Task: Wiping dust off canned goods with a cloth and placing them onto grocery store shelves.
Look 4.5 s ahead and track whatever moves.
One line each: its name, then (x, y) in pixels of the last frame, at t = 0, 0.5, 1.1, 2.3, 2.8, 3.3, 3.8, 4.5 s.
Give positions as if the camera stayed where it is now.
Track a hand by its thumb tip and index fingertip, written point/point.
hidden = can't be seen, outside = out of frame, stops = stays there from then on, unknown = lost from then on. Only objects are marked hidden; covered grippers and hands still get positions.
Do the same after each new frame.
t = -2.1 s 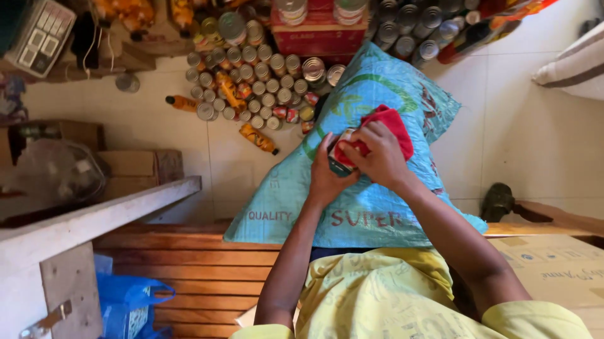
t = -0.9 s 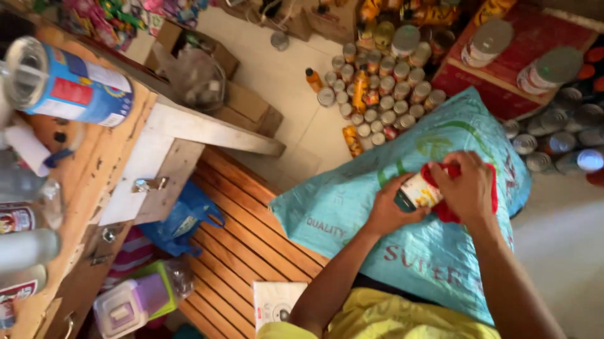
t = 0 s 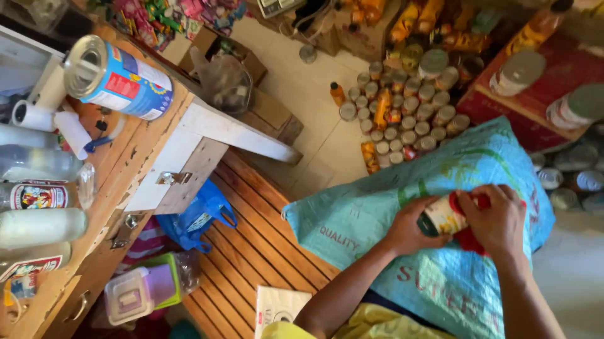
red cloth: (472, 224) (482, 227) (493, 227) (500, 231) (500, 230) (494, 234) (496, 233) (500, 243)
blue and white labelled milk can: (442, 217) (441, 218) (442, 223) (445, 231) (446, 229) (443, 230) (445, 232) (458, 235)
left hand: (446, 239)/(436, 199) (444, 241)/(438, 200) (447, 247)/(441, 200) (448, 255)/(444, 213) (447, 255)/(444, 211) (443, 255)/(446, 207) (449, 253)/(457, 207) (455, 260)/(447, 208)
right hand: (462, 196)/(475, 197) (458, 196)/(469, 198) (456, 207)/(468, 195) (458, 214)/(465, 204) (465, 205)/(470, 203) (451, 225)/(467, 209) (453, 214)/(461, 203) (515, 213)/(529, 206)

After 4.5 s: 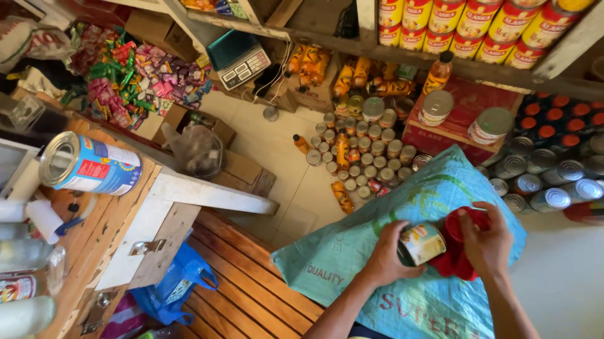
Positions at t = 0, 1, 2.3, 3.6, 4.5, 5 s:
red cloth: (460, 245) (488, 245) (488, 246) (490, 240) (489, 237) (495, 243)
blue and white labelled milk can: (421, 244) (418, 250) (415, 252) (416, 251) (426, 249) (432, 249)
left hand: (424, 268)/(407, 221) (434, 273)/(426, 232) (433, 267)/(425, 234) (434, 273)/(428, 233) (435, 268)/(426, 227) (439, 269)/(428, 226)
right hand: (464, 215)/(473, 207) (432, 244)/(431, 228) (430, 257)/(430, 237) (433, 246)/(433, 231) (425, 242)/(429, 226) (460, 223)/(477, 217)

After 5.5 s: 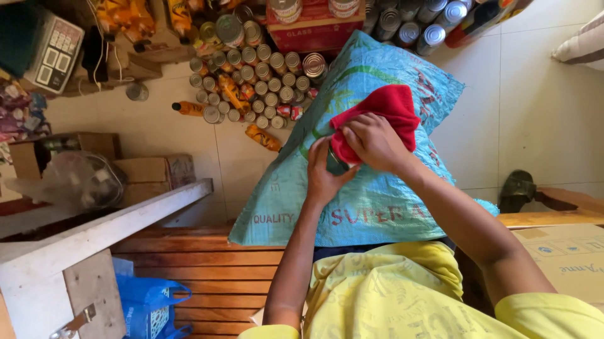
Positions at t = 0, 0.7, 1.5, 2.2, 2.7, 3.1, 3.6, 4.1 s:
red cloth: (382, 115) (380, 118) (377, 106) (385, 108) (431, 113) (406, 108) (412, 105) (412, 109)
blue and white labelled milk can: (340, 160) (337, 159) (341, 166) (349, 163) (366, 141) (350, 148) stops
left hand: (362, 167)/(334, 138) (353, 172)/(334, 136) (357, 176)/(333, 144) (357, 180)/(336, 144) (359, 152)/(362, 120) (362, 163)/(348, 124) (365, 162)/(352, 127) (367, 162)/(353, 127)
right hand: (345, 131)/(343, 130) (341, 153)/(336, 135) (345, 132)/(354, 143) (360, 135)/(377, 144) (469, 76)/(454, 91) (351, 156)/(350, 155) (362, 129)/(369, 123) (357, 151)/(362, 144)

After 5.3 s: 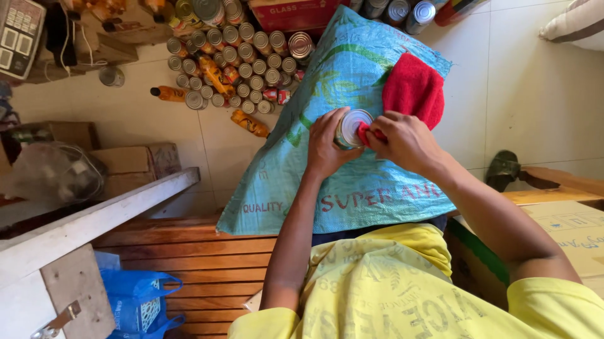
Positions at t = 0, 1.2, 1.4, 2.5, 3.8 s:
red cloth: (413, 92) (403, 96) (409, 94) (397, 78) (366, 136)
blue and white labelled milk can: (354, 129) (348, 129) (350, 129) (324, 136) (327, 127)
left hand: (364, 145)/(349, 110) (360, 148)/(347, 112) (360, 148)/(345, 112) (341, 151)/(311, 122) (303, 145)/(304, 84)
right hand: (369, 137)/(376, 132) (343, 143)/(351, 139) (362, 139)/(369, 132) (329, 118)/(321, 102) (357, 114)/(333, 121)

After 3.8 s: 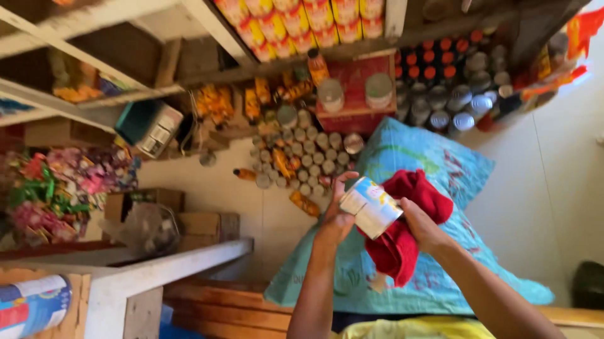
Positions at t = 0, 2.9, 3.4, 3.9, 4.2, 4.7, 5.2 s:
red cloth: (408, 218) hidden hidden hidden (477, 193) (474, 191) (470, 190)
blue and white labelled milk can: (371, 207) outside outside hidden hidden hidden hidden
blue and white labelled milk can: hidden hidden hidden hidden (424, 136) (424, 136) (413, 113)
left hand: (350, 219)/(355, 172) outside outside outside (390, 119)/(375, 106) (384, 200)/(380, 205) (416, 140)/(416, 138)

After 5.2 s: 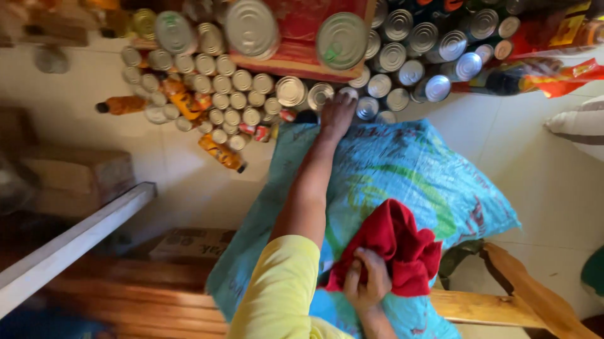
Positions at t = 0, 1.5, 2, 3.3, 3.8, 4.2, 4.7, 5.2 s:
red cloth: (396, 247) (383, 297) outside outside outside outside outside outside
blue and white labelled milk can: (347, 98) (306, 328) outside outside outside outside outside outside
left hand: (350, 105)/(350, 100) (314, 223)/(297, 193) (323, 320)/(297, 298) (320, 334)/(291, 303) (324, 331)/(303, 318) (321, 328)/(300, 305) (310, 327)/(290, 297) (308, 332)/(278, 314)
right hand: (358, 264)/(360, 252) (341, 328)/(335, 318) outside outside outside/(307, 327) outside outside outside

